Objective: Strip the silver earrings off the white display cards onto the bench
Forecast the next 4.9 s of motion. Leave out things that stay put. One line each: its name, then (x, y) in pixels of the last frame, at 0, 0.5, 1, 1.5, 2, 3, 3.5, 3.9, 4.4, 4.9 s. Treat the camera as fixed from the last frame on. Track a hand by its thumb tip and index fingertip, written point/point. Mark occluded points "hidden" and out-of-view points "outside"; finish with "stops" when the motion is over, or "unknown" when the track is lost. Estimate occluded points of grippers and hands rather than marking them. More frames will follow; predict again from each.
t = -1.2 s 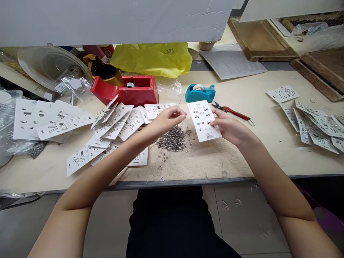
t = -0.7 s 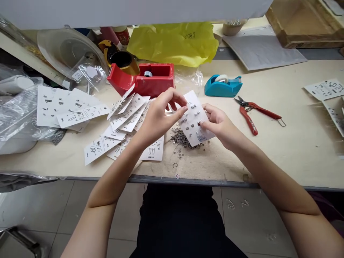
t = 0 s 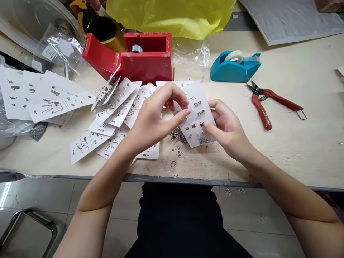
white display card with silver earrings: (196, 115) (195, 117) (196, 114) (195, 117) (195, 117) (195, 117) (196, 118) (195, 125) (198, 119) (201, 116)
left hand: (190, 109)/(186, 107) (189, 113)/(186, 109) (190, 115)/(186, 110) (195, 110)/(182, 98) (195, 109)/(182, 101) (189, 115)/(185, 111) (191, 118)/(190, 114) (192, 122)/(191, 119) (194, 123)/(191, 120) (192, 125)/(192, 122)
right hand: (199, 124)/(199, 111) (198, 125)/(197, 114) (200, 124)/(199, 113) (198, 126)/(198, 115) (198, 126)/(198, 115) (198, 130)/(197, 118) (198, 129)/(198, 117) (195, 121)/(191, 124) (198, 118)/(194, 118) (199, 119)/(195, 116)

